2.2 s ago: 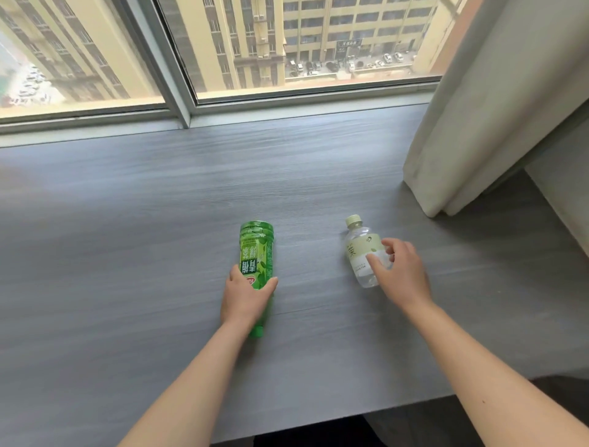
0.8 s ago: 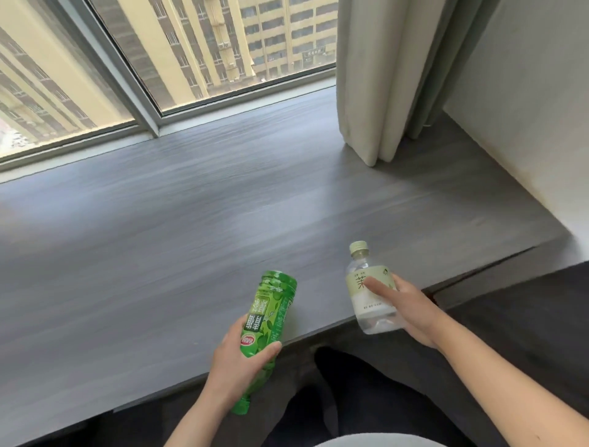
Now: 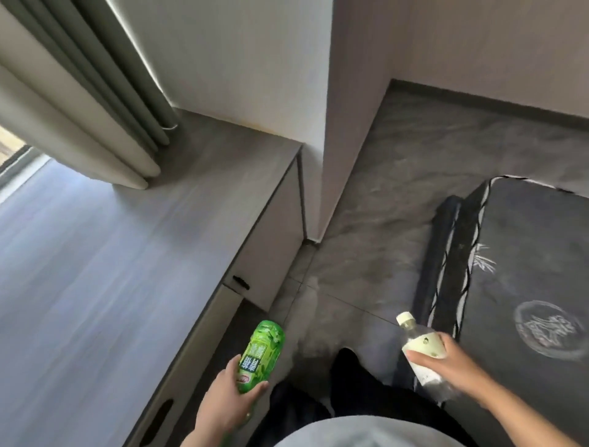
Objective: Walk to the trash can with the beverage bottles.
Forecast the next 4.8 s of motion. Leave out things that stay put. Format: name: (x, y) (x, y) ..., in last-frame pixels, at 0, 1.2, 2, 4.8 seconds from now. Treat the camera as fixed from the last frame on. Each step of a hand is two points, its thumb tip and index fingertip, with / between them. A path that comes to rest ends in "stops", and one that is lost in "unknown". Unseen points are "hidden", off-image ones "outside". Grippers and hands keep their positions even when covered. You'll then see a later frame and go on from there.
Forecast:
green tea bottle: (255, 366) (366, 192) (393, 121) outside
clear bottle with pale green label: (427, 359) (532, 299) (546, 177) outside
left hand: (269, 380)/(242, 350) (373, 201)/(358, 190) (406, 124)/(388, 126) outside
right hand: (405, 358)/(422, 342) (509, 297)/(525, 303) (524, 181)/(533, 174) outside

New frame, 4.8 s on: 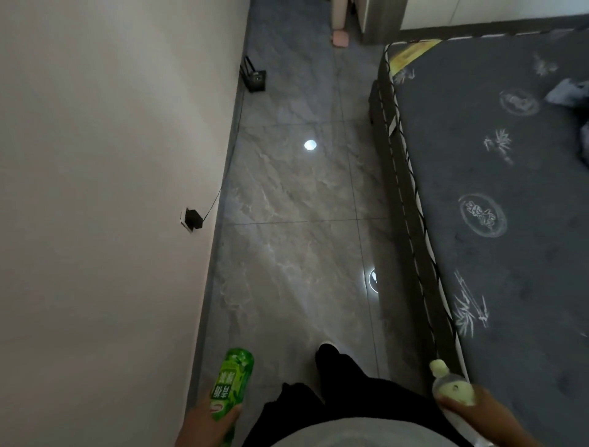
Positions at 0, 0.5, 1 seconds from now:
green tea bottle: (228, 391) (237, 278) (242, 197)
clear bottle with pale green label: (457, 401) (428, 302) (403, 222)

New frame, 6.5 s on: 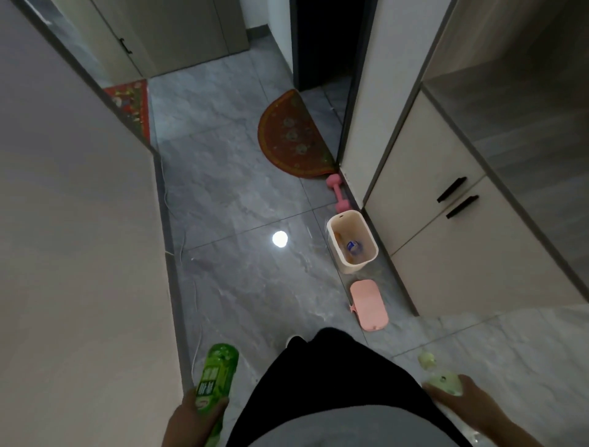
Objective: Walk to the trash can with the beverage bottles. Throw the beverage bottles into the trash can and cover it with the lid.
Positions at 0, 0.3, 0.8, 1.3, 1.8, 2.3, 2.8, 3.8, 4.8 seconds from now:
green tea bottle: hidden (216, 318) (206, 243) (246, 185) (320, 205) (345, 241) stops
clear bottle with pale green label: hidden (429, 356) (388, 264) (340, 285) (338, 267) (342, 262) (345, 256) (359, 239) (359, 240)

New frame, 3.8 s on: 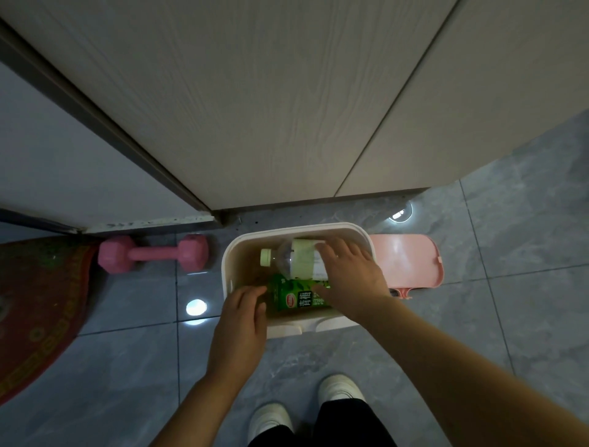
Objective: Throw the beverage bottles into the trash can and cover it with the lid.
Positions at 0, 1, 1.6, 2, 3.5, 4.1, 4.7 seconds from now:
pink trash can lid: (405, 261) (405, 261) (409, 260) (415, 260) (300, 279) stops
left hand: (262, 301)/(265, 283) (236, 277)/(233, 259) (236, 277)/(230, 257) (220, 280)/(222, 264) (228, 293)/(230, 274) (225, 292)/(225, 276) (227, 297)/(226, 281)
right hand: (309, 282)/(312, 240) (378, 293)/(377, 285) (391, 285)/(387, 286) (427, 272)/(440, 281) (359, 296)/(371, 272) (360, 290)/(371, 267) (358, 294)/(373, 265)

